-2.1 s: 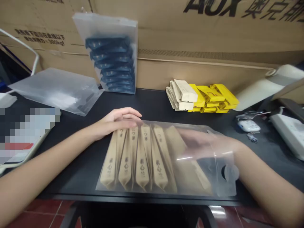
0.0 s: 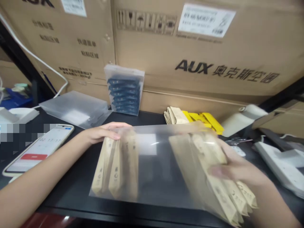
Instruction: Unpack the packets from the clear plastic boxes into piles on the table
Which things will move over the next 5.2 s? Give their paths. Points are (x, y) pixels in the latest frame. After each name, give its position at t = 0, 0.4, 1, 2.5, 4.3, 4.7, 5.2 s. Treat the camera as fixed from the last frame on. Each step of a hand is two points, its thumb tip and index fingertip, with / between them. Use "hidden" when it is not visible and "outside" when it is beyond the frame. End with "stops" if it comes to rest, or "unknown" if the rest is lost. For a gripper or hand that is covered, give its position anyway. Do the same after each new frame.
clear plastic box: (159, 166) (136, 174) (129, 181) (140, 181) (149, 157) (150, 147) (153, 152)
bunch of beige paper packets: hidden (209, 110) (159, 118) (165, 115) stops
bunch of beige paper packets: (116, 163) (103, 171) (97, 175) (103, 171) (116, 159) (121, 149) (125, 144)
left hand: (120, 137)/(132, 130) (114, 143)/(128, 139) (113, 148)/(128, 146) (113, 147)/(127, 143) (119, 136)/(130, 131) (121, 128)/(128, 120) (127, 120)/(129, 117)

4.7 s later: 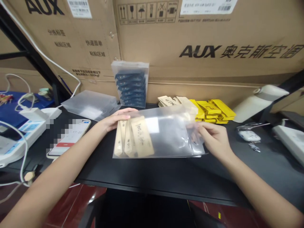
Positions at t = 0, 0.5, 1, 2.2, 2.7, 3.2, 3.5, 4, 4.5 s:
clear plastic box: (159, 133) (162, 138) (168, 140) (151, 110) (140, 100) (137, 97) (133, 99) (132, 101) (133, 104)
bunch of beige paper packets: (133, 137) (136, 133) (137, 139) (233, 118) (185, 147) (185, 149) (159, 135) (158, 115) (165, 114)
left hand: (131, 118)/(137, 111) (136, 111)/(138, 109) (139, 113)/(140, 111) (114, 97)/(122, 95) (107, 98)/(115, 95) (104, 98)/(111, 96) (103, 98)/(109, 95) (104, 99)/(109, 96) (107, 100)/(112, 97)
right hand: (194, 125)/(188, 129) (182, 147)/(167, 136) (146, 139)/(143, 129) (219, 114)/(214, 109) (182, 147)/(184, 120) (199, 165)/(190, 139) (166, 150)/(159, 129) (156, 119)/(157, 111) (165, 114)/(162, 108)

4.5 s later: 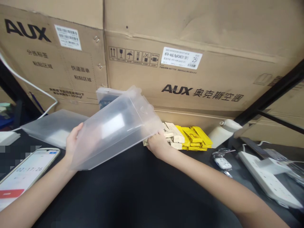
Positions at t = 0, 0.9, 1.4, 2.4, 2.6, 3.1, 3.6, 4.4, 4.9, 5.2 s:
clear plastic box: (115, 131) (116, 133) (120, 133) (133, 174) (132, 178) (134, 180) (32, 139) (55, 125) stops
bunch of beige paper packets: (149, 139) (157, 140) (163, 140) stops
clear plastic box of blue packets: (110, 99) (110, 99) (110, 99) (110, 99) (110, 99) (110, 99) (110, 99) (110, 99) (125, 129) (172, 199)
bunch of dark blue packets: (116, 107) (116, 107) (116, 107) (116, 107) (116, 107) (116, 107) (116, 107) (116, 107) (122, 123) (156, 172)
left hand: (84, 127)/(91, 125) (86, 128)/(93, 125) (88, 128)/(96, 125) (118, 141)/(119, 138) (115, 147)/(116, 137) (116, 198)/(141, 187) (18, 149)/(21, 126) (117, 107)/(113, 87) (122, 133)/(108, 109) (153, 188)/(169, 180)

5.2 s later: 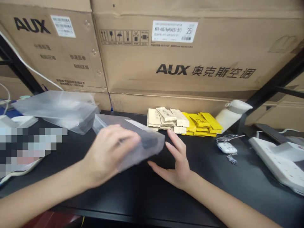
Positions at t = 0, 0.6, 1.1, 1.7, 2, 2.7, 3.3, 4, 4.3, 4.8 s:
clear plastic box of blue packets: (131, 141) (142, 139) (137, 136) (138, 139) (141, 143) (146, 150) (149, 152) (149, 153) (147, 151) (148, 146)
bunch of dark blue packets: (145, 146) (156, 142) (153, 139) (156, 142) (159, 147) (164, 157) (163, 158) (163, 156) (162, 156) (162, 151)
left hand: (136, 153)/(145, 141) (122, 127)/(123, 124) (122, 127)/(121, 128) (121, 129)/(121, 129) (123, 132)/(122, 130) (126, 137)/(127, 136) (129, 145)/(125, 136) (124, 135)/(125, 139) (122, 134)/(122, 138) (117, 140)/(121, 134)
right hand: (154, 161)/(160, 141) (173, 136)/(165, 131) (171, 132)/(168, 139) (165, 135)/(169, 138) (163, 144)/(159, 137) (169, 139)/(170, 125) (150, 163)/(155, 134) (154, 150)/(154, 135) (161, 141)/(158, 143) (156, 151)/(155, 139)

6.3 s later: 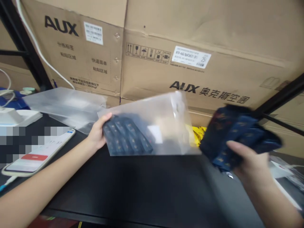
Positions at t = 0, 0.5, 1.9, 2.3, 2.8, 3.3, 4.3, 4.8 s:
clear plastic box of blue packets: (147, 127) (133, 102) (130, 102) (132, 101) (126, 121) (118, 135) (118, 141) (118, 141)
bunch of dark blue packets: (237, 137) (163, 162) (133, 163) (139, 160) (127, 162) (129, 165) (130, 171) (134, 175)
left hand: (114, 113)/(116, 116) (99, 106)/(105, 107) (98, 106)/(105, 107) (100, 107)/(106, 107) (107, 110)/(107, 113) (103, 125)/(104, 126) unknown
right hand: (225, 136)/(223, 121) (156, 163)/(158, 143) (147, 168)/(128, 147) (151, 173)/(148, 149) (134, 185)/(131, 159) (139, 184)/(133, 162) (160, 160)/(158, 147) (147, 156)/(144, 150)

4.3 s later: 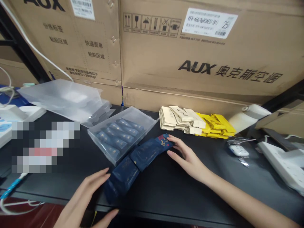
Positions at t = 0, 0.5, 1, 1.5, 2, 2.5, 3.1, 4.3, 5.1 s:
clear plastic box of blue packets: (123, 133) (123, 133) (123, 133) (123, 133) (123, 133) (123, 133) (113, 140) stops
bunch of dark blue packets: (138, 163) (143, 169) (146, 171) (147, 175) (147, 172) (158, 162) (156, 148) (156, 113) (156, 114)
right hand: (169, 151)/(166, 138) (155, 148)/(151, 142) (155, 151)/(153, 142) (157, 175)/(150, 150) (163, 165)/(155, 145) (161, 184)/(162, 151) (157, 172)/(147, 156) (151, 132)/(146, 125) (147, 135)/(144, 134)

